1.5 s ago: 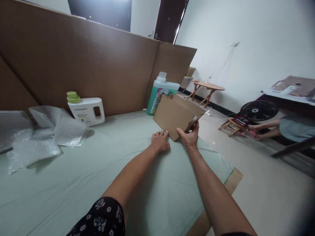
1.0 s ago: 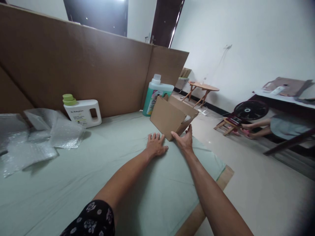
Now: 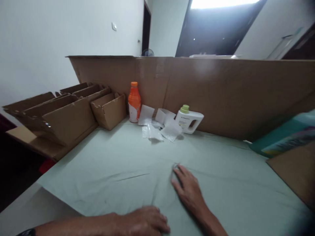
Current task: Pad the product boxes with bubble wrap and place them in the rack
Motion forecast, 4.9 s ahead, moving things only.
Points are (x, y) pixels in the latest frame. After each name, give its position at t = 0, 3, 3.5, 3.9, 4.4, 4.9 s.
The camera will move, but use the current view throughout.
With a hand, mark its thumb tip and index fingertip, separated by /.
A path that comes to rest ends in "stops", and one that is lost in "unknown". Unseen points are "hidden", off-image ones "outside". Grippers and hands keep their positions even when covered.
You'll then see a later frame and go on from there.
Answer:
cardboard box of white and purple packs: (109, 110) (148, 175) (146, 172) (157, 148) (156, 150) (156, 150)
long bubble wrap strip: (153, 133) (189, 148) (210, 185) (200, 178) (229, 231) (185, 231)
left hand: outside (118, 190)/(117, 181) (125, 182)/(121, 173) (138, 163)/(135, 152) (149, 232)/(158, 216) (130, 204)/(136, 196)
right hand: (174, 179)/(171, 170) (204, 160)/(204, 166) (177, 202)/(178, 179) (205, 182)/(199, 164) (247, 210)/(241, 196) outside/(191, 223)

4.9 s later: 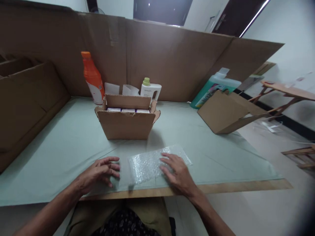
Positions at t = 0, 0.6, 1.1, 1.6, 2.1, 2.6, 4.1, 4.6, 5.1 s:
cardboard box of white and purple packs: (128, 119) (128, 119) (133, 119) stops
long bubble wrap strip: (157, 164) (133, 161) (136, 160) (134, 156) (135, 158) (135, 159) (125, 159) (128, 160) (130, 162)
left hand: (114, 166)/(119, 160) (103, 153)/(103, 142) (117, 132)/(114, 124) (131, 163)/(129, 142) (99, 164)/(101, 151) (98, 159)/(95, 159) (117, 157)/(119, 155) (111, 153)/(108, 154) (111, 161)/(117, 152)
right hand: (164, 164)/(160, 159) (168, 155)/(168, 151) (148, 131)/(149, 125) (140, 153)/(138, 140) (181, 161)/(181, 154) (170, 154)/(172, 155) (131, 168)/(126, 155) (138, 156)/(143, 159) (142, 165)/(140, 155)

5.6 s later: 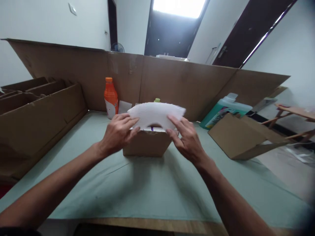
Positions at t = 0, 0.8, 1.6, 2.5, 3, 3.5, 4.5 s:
cardboard box of white and purple packs: (148, 140) (148, 140) (147, 135) (145, 141) (151, 155) (259, 191) (307, 191)
long bubble wrap strip: (156, 115) (149, 128) (146, 127) (145, 132) (150, 149) (252, 175) hidden
left hand: (136, 127)/(136, 127) (139, 124)/(134, 128) (136, 143)/(129, 134) (131, 151)/(123, 141) (132, 165)/(128, 153) (198, 188)/(194, 170) (187, 216)/(195, 205)
right hand: (170, 129)/(165, 119) (162, 125)/(163, 130) (156, 144)/(160, 135) (158, 154)/(162, 144) unknown

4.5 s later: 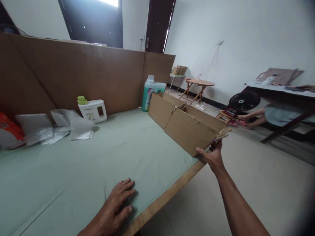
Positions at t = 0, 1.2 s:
cardboard box of white and purple packs: (194, 131) (156, 132)
left hand: (130, 207)/(136, 190) (81, 230)/(92, 208)
right hand: (194, 147)/(215, 135) (99, 189)/(89, 181)

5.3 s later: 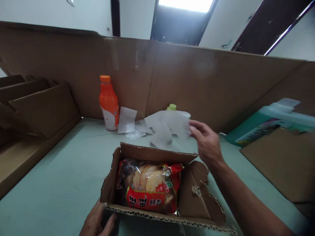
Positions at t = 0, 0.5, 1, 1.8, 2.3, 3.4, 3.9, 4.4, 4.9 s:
cardboard box with red snack bag: (155, 190) (150, 186) (148, 184) (147, 183) (147, 183) (160, 164) (157, 164) stops
wide bubble wrap sheet: (161, 137) (161, 137) (158, 139) outside outside outside outside outside outside
small bubble wrap sheet: (172, 123) (193, 182) stops
left hand: (115, 211)/(115, 203) (115, 212)/(115, 195) (114, 209)/(113, 195) outside/(126, 226) (107, 230)/(97, 195) (126, 192)/(123, 168) outside/(133, 220) outside outside
right hand: (189, 126)/(188, 122) (230, 223)/(220, 211) (168, 134)/(162, 133) unknown

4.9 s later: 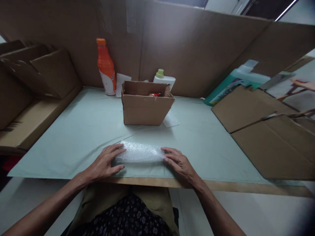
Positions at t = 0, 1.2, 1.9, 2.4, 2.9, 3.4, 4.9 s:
wide bubble wrap sheet: (141, 153) (158, 143) (142, 168) (143, 167) (146, 155) stops
left hand: (122, 164)/(127, 149) (123, 145)/(126, 148) (137, 172)/(142, 154) (115, 211)/(132, 173) (128, 153)/(128, 158) (128, 150)/(125, 151) (137, 166)/(138, 158)
right hand: (165, 156)/(161, 159) (197, 151)/(189, 151) (148, 171)/(143, 158) (170, 189)/(156, 180) (162, 156)/(164, 162) (160, 150)/(161, 150) (149, 164)/(148, 153)

